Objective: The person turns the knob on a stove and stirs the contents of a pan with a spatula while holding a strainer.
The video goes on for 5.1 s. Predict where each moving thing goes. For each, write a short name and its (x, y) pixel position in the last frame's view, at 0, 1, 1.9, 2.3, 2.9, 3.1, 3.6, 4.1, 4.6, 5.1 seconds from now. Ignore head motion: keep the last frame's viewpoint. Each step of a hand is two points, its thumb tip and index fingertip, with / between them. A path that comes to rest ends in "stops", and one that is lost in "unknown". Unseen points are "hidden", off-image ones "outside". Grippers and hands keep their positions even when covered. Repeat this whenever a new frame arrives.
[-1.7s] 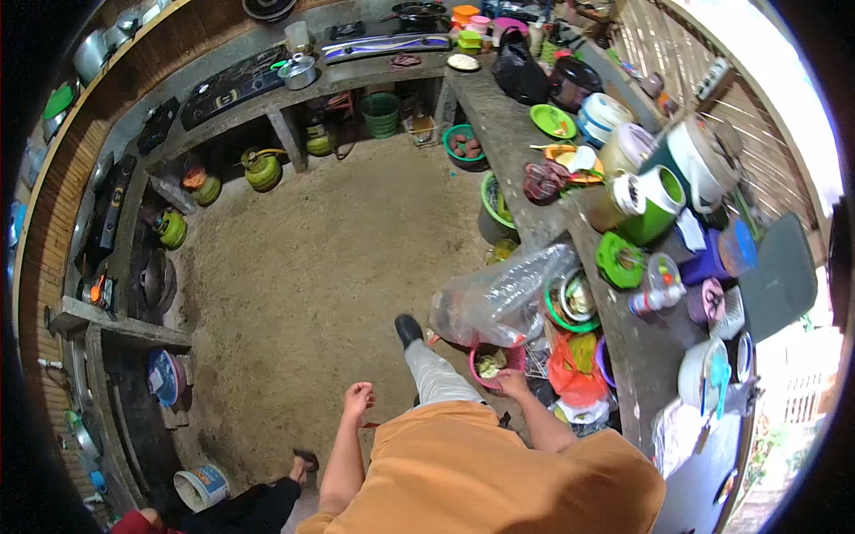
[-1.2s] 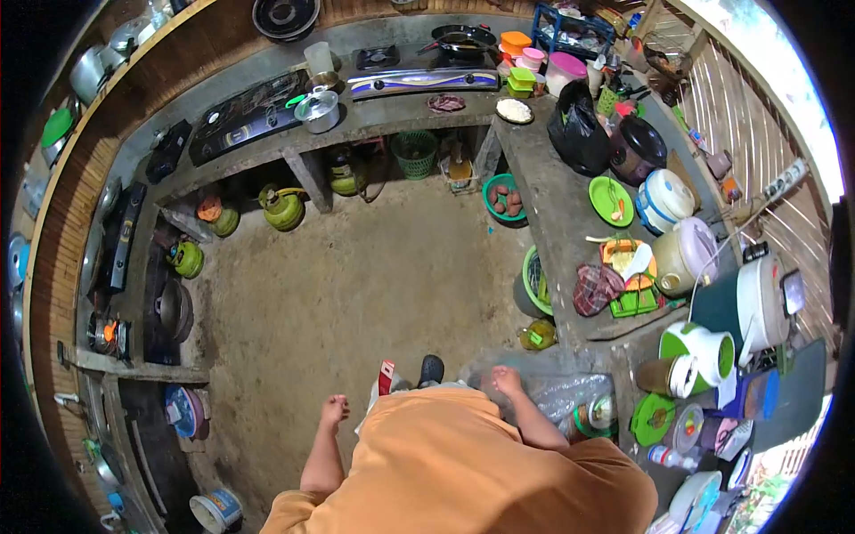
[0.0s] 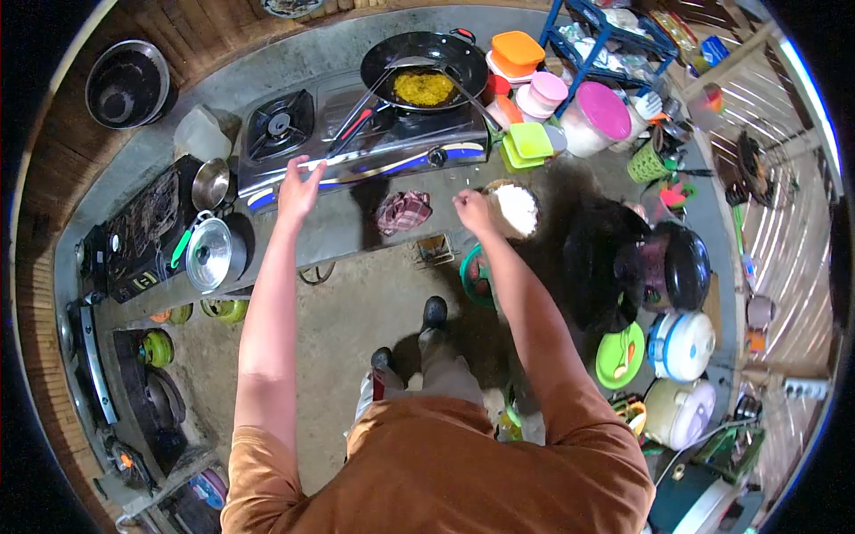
left hand: (322, 165)/(304, 159) (349, 137)/(331, 139) (349, 130)/(331, 129) (347, 127)/(334, 130) (346, 125)/(336, 129) (342, 126)/(333, 130) (340, 127)/(333, 131) (344, 124)/(335, 127) (344, 116)/(333, 118) (359, 99)/(346, 98)
right hand: (454, 200)/(458, 197) (439, 161)/(441, 162) (436, 160)/(443, 161) (436, 162)/(439, 162) (440, 160)/(442, 157) (435, 161)/(443, 156) (434, 162)/(440, 158) (435, 160)/(441, 157) (449, 146)/(450, 137) (481, 110)/(482, 92)

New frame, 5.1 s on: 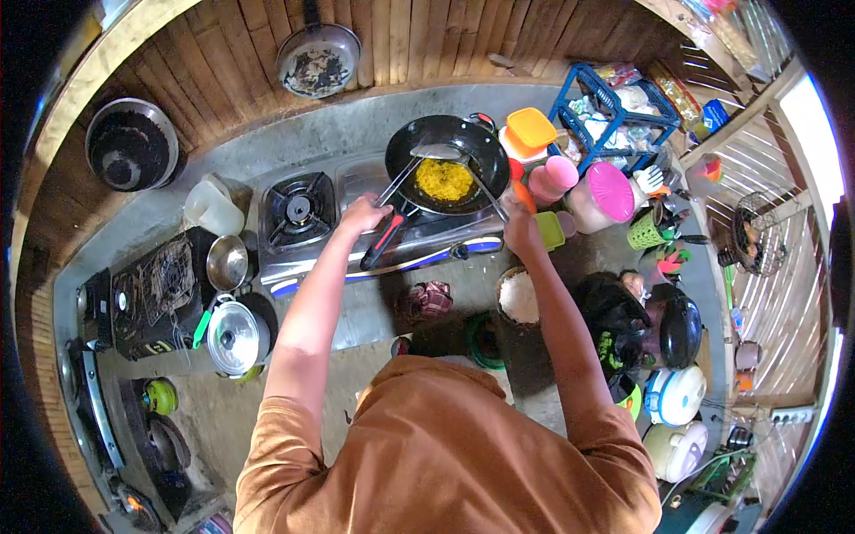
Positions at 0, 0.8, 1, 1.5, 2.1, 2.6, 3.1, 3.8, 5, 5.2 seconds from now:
metal mesh strainer: (433, 152) (411, 141) (413, 146) (416, 148) (392, 147) (392, 142) (393, 133) (400, 124) (386, 118) (384, 123)
long metal spatula: (484, 188) (496, 181) (477, 194) (485, 180) (495, 179) (486, 167) (456, 186) (486, 186) (483, 179) (475, 182)
left hand: (391, 206)/(374, 199) (372, 211)/(373, 227) (379, 219)/(376, 232) (404, 235)/(383, 235) (401, 241)/(382, 234) (390, 231)/(371, 231) (390, 226)/(370, 226) (402, 210)/(383, 209) (392, 212)/(375, 211) (390, 220)/(372, 219)
right hand: (508, 219)/(509, 199) (531, 212)/(531, 211) (516, 216)/(513, 216) (509, 208)/(507, 204) (521, 212)/(524, 211) (509, 195)/(507, 188) (491, 211)/(487, 203) (515, 222)/(510, 207) (508, 210)/(507, 203) (508, 211)/(504, 202)

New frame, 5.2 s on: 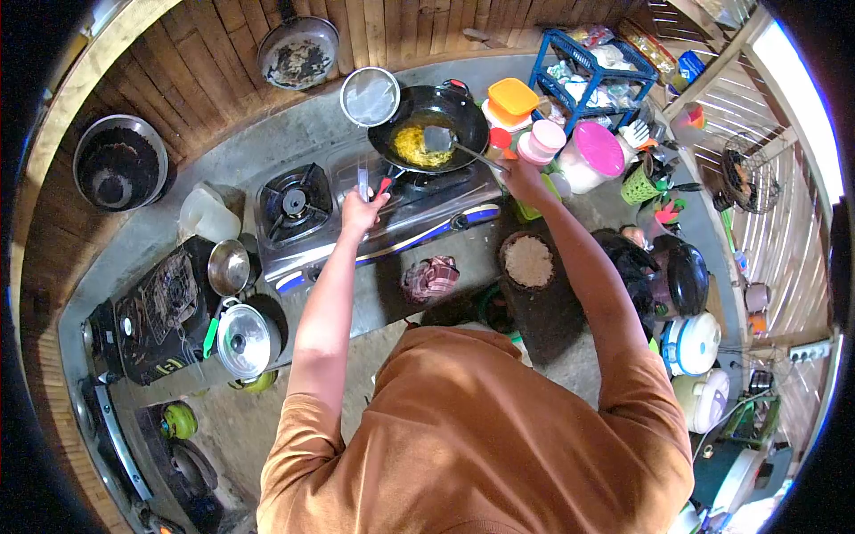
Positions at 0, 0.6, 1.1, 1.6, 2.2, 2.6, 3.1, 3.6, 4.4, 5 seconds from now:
metal mesh strainer: (370, 101) (379, 107) stops
long metal spatula: (466, 150) (449, 154) (485, 144) (473, 130) (471, 153) (482, 159) (467, 121) (458, 152) (461, 148) (474, 159)
right hand: (503, 172)/(497, 164) (485, 171)/(483, 163) (520, 167)/(520, 165) (503, 154)/(499, 146) (523, 171)/(511, 159) (534, 183)/(515, 172) (502, 140)/(495, 131) (505, 166)/(495, 158) (506, 165)/(497, 161) (513, 167)/(504, 163)

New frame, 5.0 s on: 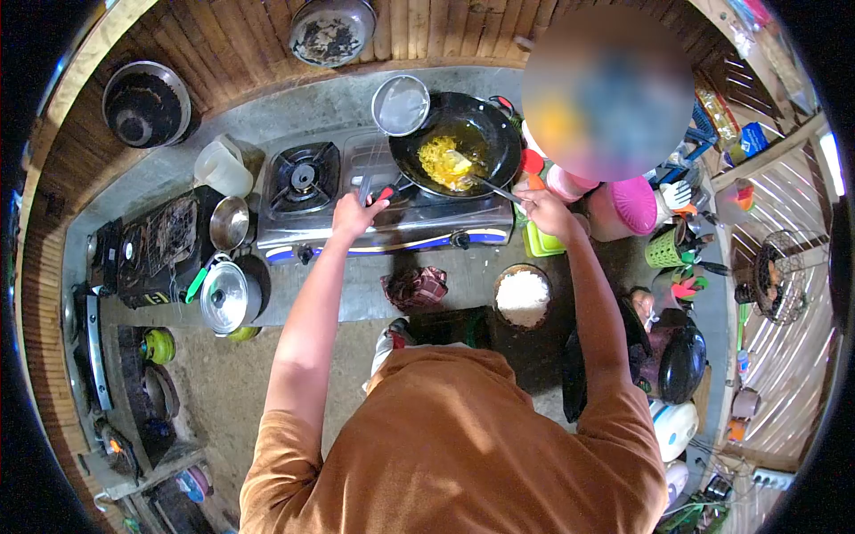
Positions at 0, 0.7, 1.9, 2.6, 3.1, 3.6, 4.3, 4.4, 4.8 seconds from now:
long metal spatula: (485, 182) (473, 164) (496, 144) (506, 184) (484, 166) (489, 179) (475, 159) (464, 165) (488, 155)
right hand: (524, 202)/(517, 194) (503, 184)/(501, 175) (520, 171)/(519, 162) (564, 216)/(570, 212) (522, 201)/(515, 183) (521, 204)/(518, 197) (497, 192)/(499, 184) (487, 197)/(489, 187) (507, 199)/(509, 186)

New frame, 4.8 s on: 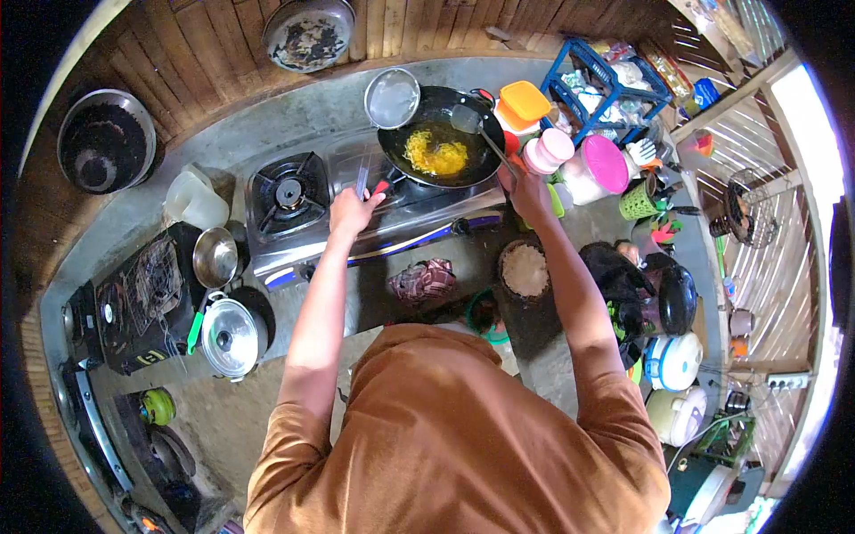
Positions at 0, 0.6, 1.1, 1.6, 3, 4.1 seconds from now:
long metal spatula: (489, 142) (464, 158) (459, 154) (498, 150) (471, 160) (478, 137)
right hand: (513, 180)/(512, 168) (499, 184)/(494, 176) (487, 179)/(483, 171) (528, 186)/(524, 176) (518, 194)/(510, 179) (513, 180)/(507, 162)

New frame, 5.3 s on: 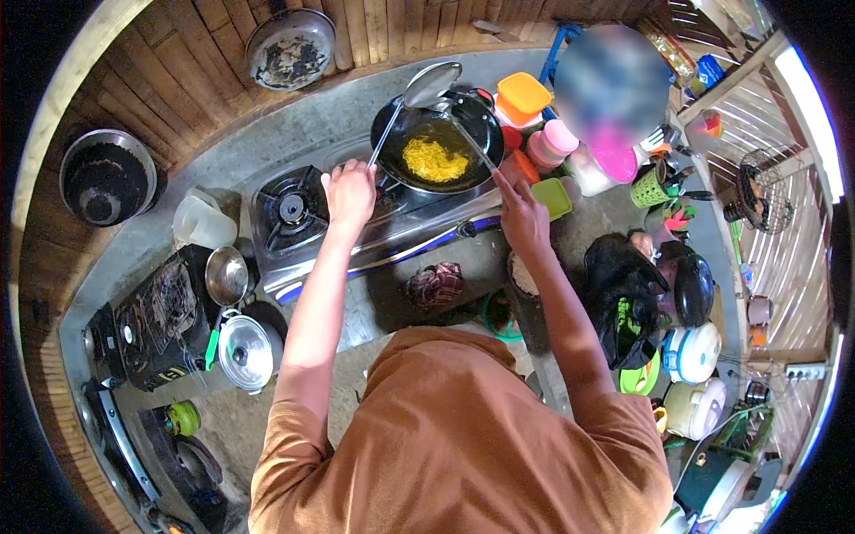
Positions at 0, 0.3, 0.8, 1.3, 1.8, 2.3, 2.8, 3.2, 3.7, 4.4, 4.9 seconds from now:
metal mesh strainer: (427, 88) (427, 90) (428, 87) (417, 74) (401, 74) (398, 82) (391, 97) (387, 114) stops
long metal spatula: (469, 139) (478, 131) (469, 133) (474, 152) (468, 144) (493, 145) (495, 145) (489, 186) (488, 141) (485, 139) (457, 155)
left hand: (373, 169)/(364, 174) (371, 170)/(361, 176) (375, 168)/(364, 174) (375, 162)/(366, 171) (376, 161)/(371, 177) (372, 169)/(372, 180) (361, 184)/(360, 191) (358, 198)/(354, 202) (375, 208)/(358, 209) stops
right hand: (509, 199)/(500, 171) (517, 195)/(505, 164) (511, 190)/(501, 163) (505, 192)/(501, 170) (503, 201)/(500, 179) (517, 200)/(518, 175) (522, 199)/(520, 179) (546, 210)/(532, 194) (517, 177)/(519, 167) (508, 165)/(508, 158) (495, 180)/(493, 170)

